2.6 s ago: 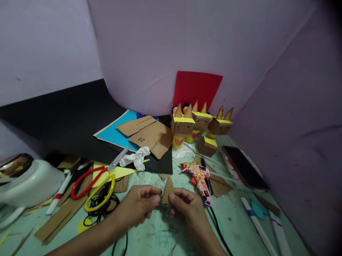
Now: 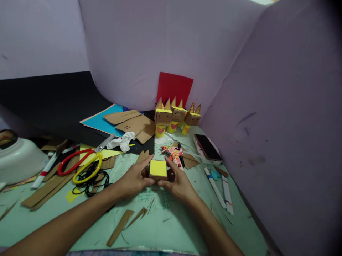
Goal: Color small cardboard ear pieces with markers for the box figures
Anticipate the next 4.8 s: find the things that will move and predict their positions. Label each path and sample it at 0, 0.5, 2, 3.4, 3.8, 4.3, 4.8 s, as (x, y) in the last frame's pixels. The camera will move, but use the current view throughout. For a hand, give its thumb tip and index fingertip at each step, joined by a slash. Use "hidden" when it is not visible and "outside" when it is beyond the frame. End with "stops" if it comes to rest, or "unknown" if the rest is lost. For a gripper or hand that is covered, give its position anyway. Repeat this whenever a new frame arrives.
small cardboard box with yellow top: (158, 171) (159, 170) (150, 164) (151, 164) (155, 171) stops
cardboard ear triangle: (142, 157) (142, 157) hidden hidden (142, 158) (144, 155) (138, 146)
cardboard ear triangle: (146, 155) (147, 156) hidden hidden (147, 156) (147, 154) (146, 147)
left hand: (156, 182)/(154, 155) (150, 180)/(150, 158) (151, 164)/(149, 154) (151, 175)/(148, 153) (140, 160)/(138, 146) (147, 159)/(144, 158) (148, 149)/(136, 152)
right hand: (157, 183)/(164, 157) (159, 185)/(168, 164) (162, 181)/(164, 165) (149, 183)/(168, 158) (188, 167)/(186, 159) (171, 152)/(171, 151) (161, 146)/(161, 144)

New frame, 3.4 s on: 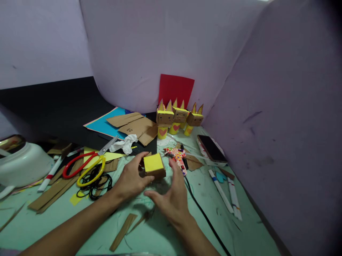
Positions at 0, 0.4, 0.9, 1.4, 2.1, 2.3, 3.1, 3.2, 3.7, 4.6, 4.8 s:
small cardboard box with yellow top: (154, 166) (158, 173) (158, 173) (158, 173) (158, 173) (158, 173) (159, 172) (159, 171) (187, 132) (186, 135) (186, 135)
cardboard ear triangle: hidden (144, 160) (147, 157) (140, 148) (151, 154) (153, 158) (141, 153) (140, 152) (139, 150) (152, 168) (152, 168)
cardboard ear triangle: hidden (149, 158) (150, 156) (148, 149) (166, 158) (163, 160) (172, 167) stops
left hand: (154, 177)/(150, 155) (143, 162)/(141, 148) (149, 161)/(147, 160) (150, 151)/(138, 154) (151, 160)/(150, 163) (152, 162)/(149, 165) (142, 156)/(140, 160) (141, 156)/(140, 159) (141, 153)/(138, 157) (150, 157)/(145, 161) (154, 159)/(147, 170)
right hand: (151, 185)/(171, 160) (191, 169)/(189, 160) (174, 153)/(174, 153) (164, 148)/(164, 146) (167, 160)/(165, 157) (165, 161)/(165, 159) (160, 184)/(159, 161) (162, 181)/(161, 158) (187, 136)/(189, 128) (156, 165)/(157, 163) (156, 164)/(154, 164)

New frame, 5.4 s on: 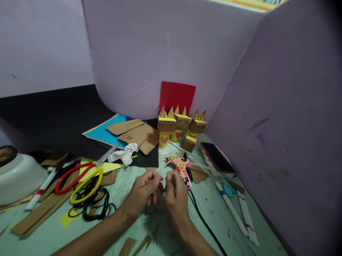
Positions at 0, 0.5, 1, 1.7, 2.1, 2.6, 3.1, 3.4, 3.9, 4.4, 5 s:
cardboard ear triangle: (161, 188) (175, 187) (179, 181) (184, 174) (179, 177) (162, 172) (147, 167) (151, 170) (152, 180) (155, 191) (151, 182)
short cardboard strip: (128, 247) (128, 247) (128, 247) outside hidden hidden hidden hidden hidden hidden hidden
thin tapered cardboard scrap: (143, 242) (143, 242) (143, 242) (137, 251) hidden hidden hidden hidden hidden hidden hidden
left hand: (162, 178)/(161, 182) (164, 202)/(161, 166) (164, 206)/(164, 167) (152, 242)/(158, 230) unknown
right hand: (170, 174)/(168, 186) (157, 190)/(159, 199) (161, 188)/(164, 202) (169, 173)/(172, 176) (167, 173)/(165, 175) (168, 171)/(154, 169) (171, 175)/(172, 167) (171, 180)/(171, 168) (165, 188)/(164, 171) (158, 190)/(160, 174) (160, 195)/(160, 175)

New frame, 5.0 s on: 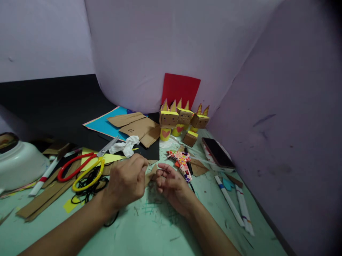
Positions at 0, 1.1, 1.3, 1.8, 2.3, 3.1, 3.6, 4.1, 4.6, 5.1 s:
cardboard ear triangle: (153, 173) (147, 179) (156, 175) (162, 180) (159, 174) (159, 182) (159, 185) (161, 187) (160, 185) (160, 185)
white marker with orange-red band: (246, 212) (246, 212) (246, 212) (246, 212) (246, 212) (246, 212) (247, 212) (250, 224) (204, 207) (247, 210)
left hand: (143, 168)/(146, 172) (142, 179)/(145, 181) (154, 179)/(152, 179) (161, 185)/(155, 191) (158, 180)/(154, 183) (155, 185)/(148, 195) (156, 188)/(145, 198) (161, 185)/(153, 194) (164, 203)/(173, 194) (163, 204)/(171, 208)
right hand: (161, 185)/(161, 167) (177, 168)/(180, 158) (163, 170)/(162, 169) (166, 168)/(167, 173) (199, 160)/(195, 157) (269, 207)/(261, 208) (252, 210)/(245, 207) (250, 222)/(236, 208) (211, 214)/(200, 206) (263, 212)/(258, 208)

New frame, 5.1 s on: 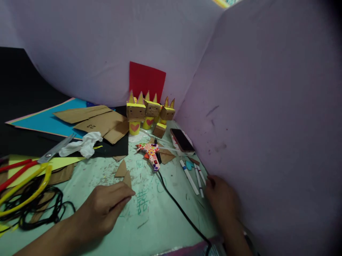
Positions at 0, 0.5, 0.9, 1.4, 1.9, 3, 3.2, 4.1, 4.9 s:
white marker with purple band: (202, 176) (198, 174) (206, 170) (141, 204) (136, 200) (148, 174) (135, 170) (137, 167) (158, 158)
white marker cap: hidden hidden (201, 163) (131, 200) (128, 196) (96, 164) (107, 172) hidden (104, 180)
left hand: (127, 198)/(136, 200) (128, 199)/(137, 200) (127, 195)/(135, 192) (123, 201)/(132, 202) (118, 196)/(120, 206) (99, 161)/(97, 168) (110, 166)/(105, 176) (130, 189)/(121, 202) (132, 183)/(121, 198)
right hand: (210, 181)/(208, 179) (200, 180)/(202, 185) (211, 180)/(208, 183) (152, 207)/(147, 204) (146, 204)/(140, 216) (142, 180)/(138, 169) (130, 194)/(128, 162) (132, 177)/(133, 156) (160, 159)/(147, 165)

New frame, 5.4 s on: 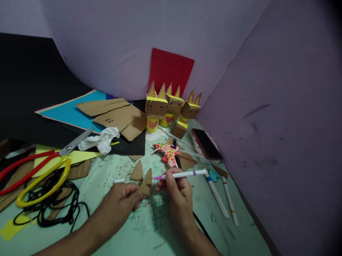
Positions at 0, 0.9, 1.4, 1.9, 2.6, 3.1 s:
cardboard ear triangle: (146, 183) (146, 187) (147, 187) (147, 191) stops
white marker with purple band: (181, 175) (182, 190) (178, 192) (177, 192) (178, 193) (190, 188)
left hand: (147, 191)/(138, 206) (145, 195)/(134, 210) (146, 195)/(132, 208) (144, 197)/(131, 211) (142, 200)/(131, 213) (147, 199)/(130, 212)
right hand: (169, 172)/(165, 178) (161, 184)/(159, 189) (157, 187)/(153, 190) (157, 187)/(154, 188) (158, 187)/(154, 189) (172, 178)/(167, 180)

